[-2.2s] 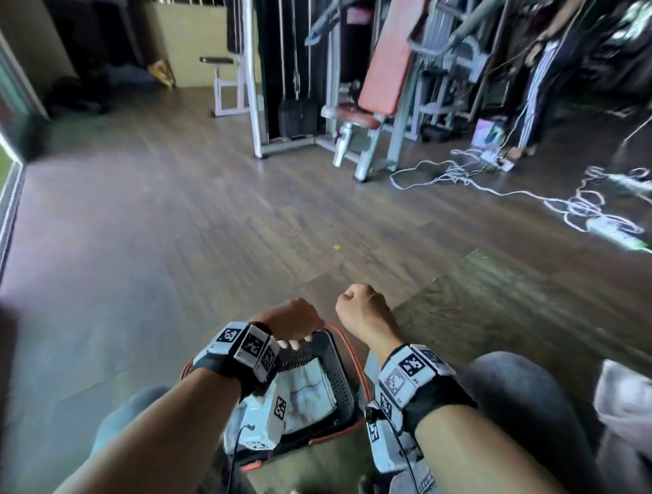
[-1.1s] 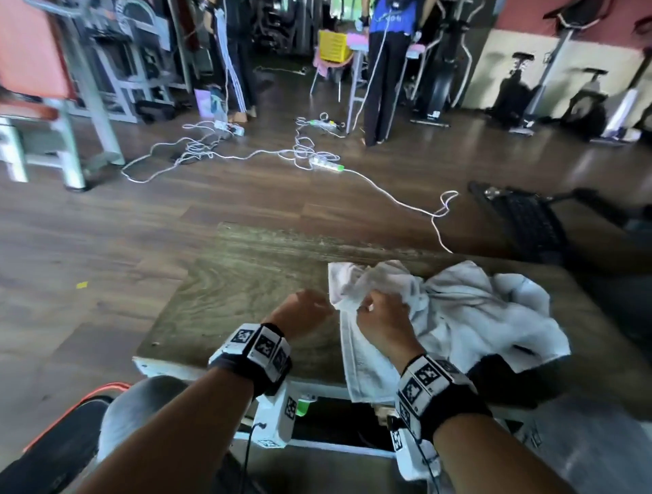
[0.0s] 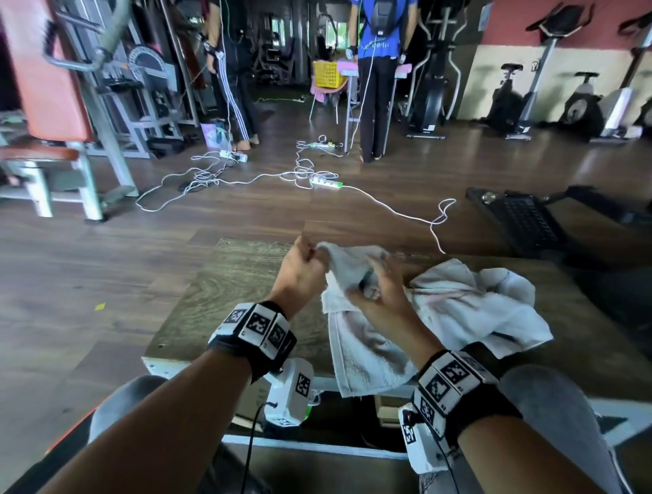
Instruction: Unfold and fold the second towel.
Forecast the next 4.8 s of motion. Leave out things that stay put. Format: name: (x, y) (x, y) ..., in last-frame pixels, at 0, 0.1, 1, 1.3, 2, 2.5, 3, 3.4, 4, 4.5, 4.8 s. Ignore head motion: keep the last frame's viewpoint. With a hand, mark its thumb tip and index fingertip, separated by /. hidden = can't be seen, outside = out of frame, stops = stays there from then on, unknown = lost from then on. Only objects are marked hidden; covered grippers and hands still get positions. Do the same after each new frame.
small white towel with checkered stripe: (351, 277) (345, 280) (332, 255) (317, 260) (322, 304) (317, 295) (318, 301) (309, 310) (304, 319) (289, 311) (290, 313)
left hand: (324, 249)/(326, 254) (330, 241)/(330, 248) (286, 202)/(285, 210) (302, 215)/(285, 222) (315, 284)/(308, 244) (291, 253)/(287, 262) (301, 257)/(305, 270) (322, 302)/(319, 276) (311, 312)/(286, 311) (235, 297)/(234, 302) (252, 289)/(246, 308)
right hand: (345, 288)/(361, 255) (323, 303)/(352, 259) (394, 204)/(379, 201) (375, 189)/(375, 206) (369, 283)/(362, 280) (359, 274)/(368, 280) (330, 300)/(346, 309) (319, 290)/(321, 297) (329, 317)/(321, 314) (363, 290)/(358, 290) (343, 284)/(339, 286)

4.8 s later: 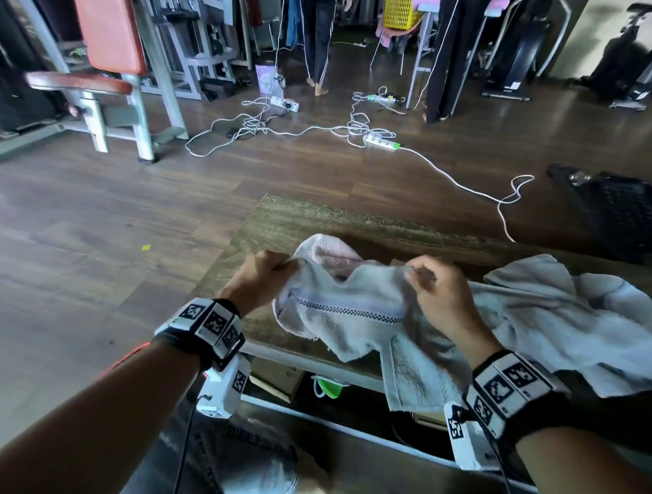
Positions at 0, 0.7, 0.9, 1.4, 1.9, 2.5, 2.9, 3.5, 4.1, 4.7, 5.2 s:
small white towel with checkered stripe: (341, 300) (373, 207) (396, 160) (383, 158) (358, 222) (350, 296) (349, 324) (354, 273) (349, 279) (366, 291) (366, 286)
left hand: (297, 262)/(288, 284) (361, 165)/(358, 178) (342, 110)/(339, 120) (332, 105)/(339, 113) (284, 224)/(293, 228) (261, 289)/(266, 296) (261, 287)/(265, 295) (308, 199)/(301, 204) (304, 223)/(304, 217) (366, 280)/(369, 261) (409, 257)/(405, 257)
right hand: (408, 271)/(402, 274) (400, 180)/(391, 185) (462, 136)/(449, 136) (479, 152)/(468, 151) (437, 251)/(438, 255) (466, 350)/(485, 361) (474, 321)/(480, 329) (434, 215)/(425, 216) (411, 230)/(410, 233) (429, 287)/(431, 288) (426, 280)/(424, 276)

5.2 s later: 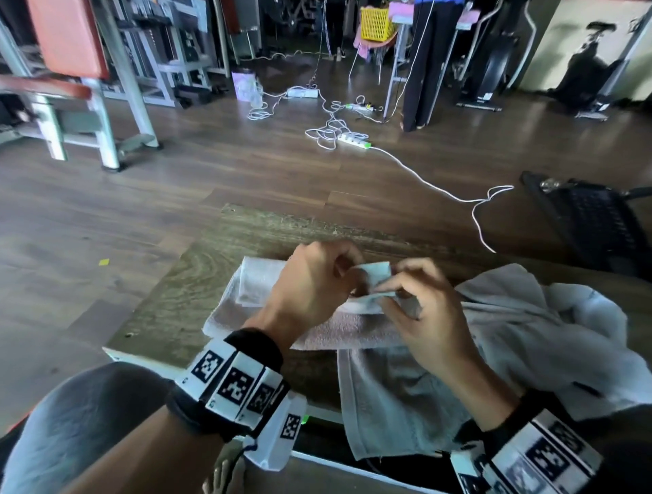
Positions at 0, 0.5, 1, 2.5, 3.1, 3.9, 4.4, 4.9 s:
left hand: (364, 274)/(359, 275) (371, 265)/(366, 267) (366, 272)/(366, 268) (375, 290)/(387, 290) (373, 293)/(383, 292) (347, 293)/(339, 295) (221, 256)/(211, 261) (216, 271)/(212, 271)
right hand: (384, 299)/(381, 295) (382, 287)/(381, 275) (384, 303)/(387, 295) (398, 291)/(393, 274) (390, 291)/(387, 282) (405, 279)/(405, 276) (439, 256)/(436, 257) (450, 255)/(445, 253)

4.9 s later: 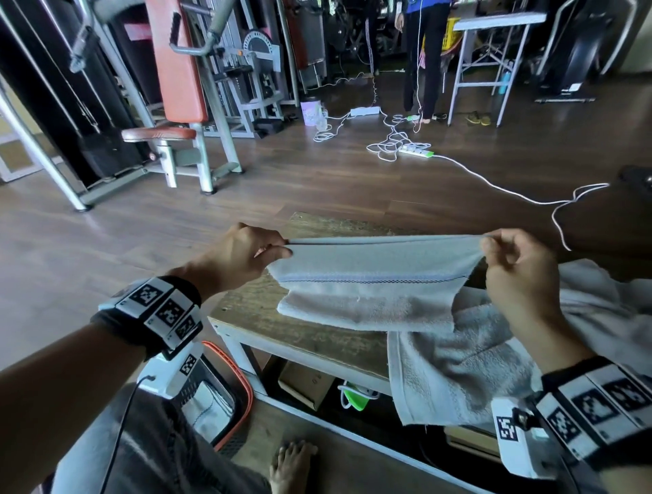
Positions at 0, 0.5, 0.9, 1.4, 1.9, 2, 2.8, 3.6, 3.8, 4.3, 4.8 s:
small white towel with checkered stripe: (371, 283) (366, 267) (348, 165) (338, 307) (344, 295) (343, 290) (329, 260) (316, 289) (315, 290) (314, 292) (312, 310)
left hand: (288, 252)/(285, 253) (273, 204)/(273, 204) (254, 87)/(251, 106) (254, 316)/(256, 318) (265, 268)/(266, 271) (269, 264)/(269, 268) (260, 240)/(257, 241) (260, 330)/(256, 317) (257, 326)/(256, 318) (250, 336)/(254, 316) (280, 325)/(285, 310)
right hand: (487, 238)/(482, 237) (488, 216)/(484, 217) (476, 104)/(472, 104) (443, 310)/(442, 316) (423, 253)/(423, 259) (416, 248)/(413, 254) (398, 221)/(396, 223) (401, 305)/(402, 295) (394, 289)/(405, 303) (398, 298)/(398, 293) (344, 311)/(344, 308)

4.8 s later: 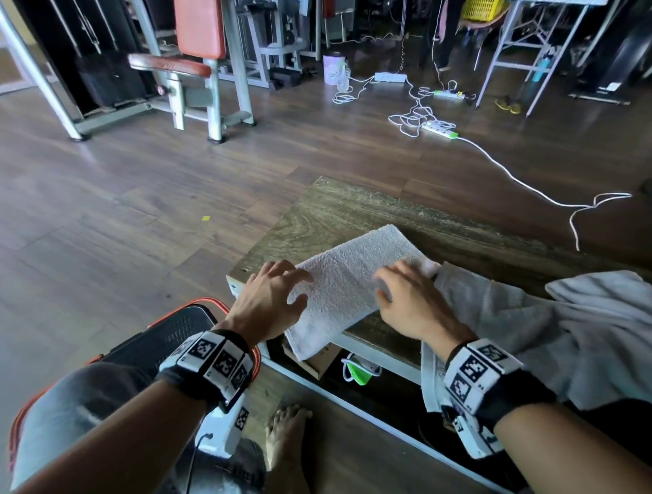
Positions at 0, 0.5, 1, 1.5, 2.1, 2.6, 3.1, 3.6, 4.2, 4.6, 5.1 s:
small white towel with checkered stripe: (344, 285) (353, 284) (362, 273) (360, 290) (353, 290) (335, 287) stops
left hand: (310, 297)/(315, 281) (299, 322)/(310, 291) (324, 309)/(333, 261) (331, 282)/(322, 296) (327, 263)/(310, 242) (328, 276)/(326, 258) (351, 304)/(359, 288) (357, 323)/(359, 297) (371, 319)/(375, 301) (376, 317)/(377, 299) (327, 276)/(327, 252)
right hand: (378, 291)/(377, 288) (387, 335)/(368, 294) (365, 339)/(359, 310) (370, 337)/(369, 315) (376, 271)/(390, 265) (377, 291)/(376, 295) (375, 318)/(362, 308) (379, 328)/(362, 303) (383, 330)/(361, 311) (393, 296)/(384, 290) (329, 286)/(333, 265)

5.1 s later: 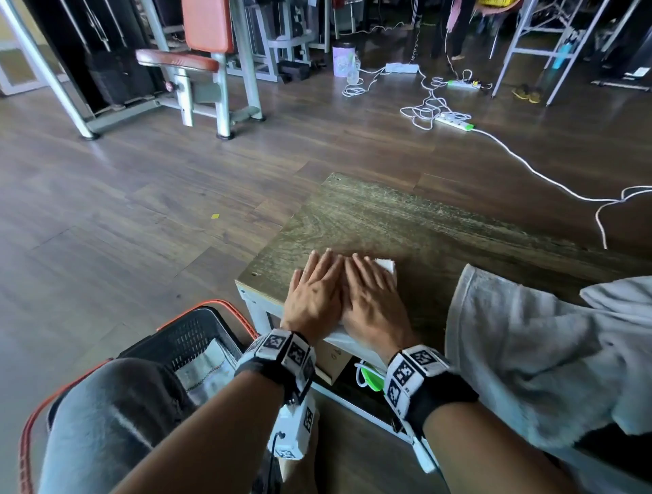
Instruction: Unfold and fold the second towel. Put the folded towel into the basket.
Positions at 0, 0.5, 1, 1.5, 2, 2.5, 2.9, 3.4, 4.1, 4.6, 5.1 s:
small white towel with checkered stripe: (346, 293) (346, 293) (344, 296) (351, 320) (290, 301) (42, 325) (37, 364) (136, 420) (140, 417) (108, 415) (108, 415)
left hand: (341, 281)/(340, 254) (337, 281)/(336, 252) (321, 277)/(316, 252) (325, 293)/(312, 287) (263, 259)/(260, 246) outside outside (107, 429)/(115, 426) (134, 428)/(131, 429) (136, 327)/(134, 322) (213, 226)/(221, 222)
right hand: (343, 291)/(347, 268) (343, 290)/(354, 256) (368, 290)/(384, 262) (380, 317)/(398, 287) (340, 255)/(353, 245) (145, 278)/(161, 213) (117, 314)/(96, 297) (151, 386)/(150, 396) (155, 398)/(154, 394) (161, 318)/(161, 329) (254, 214)/(253, 224)

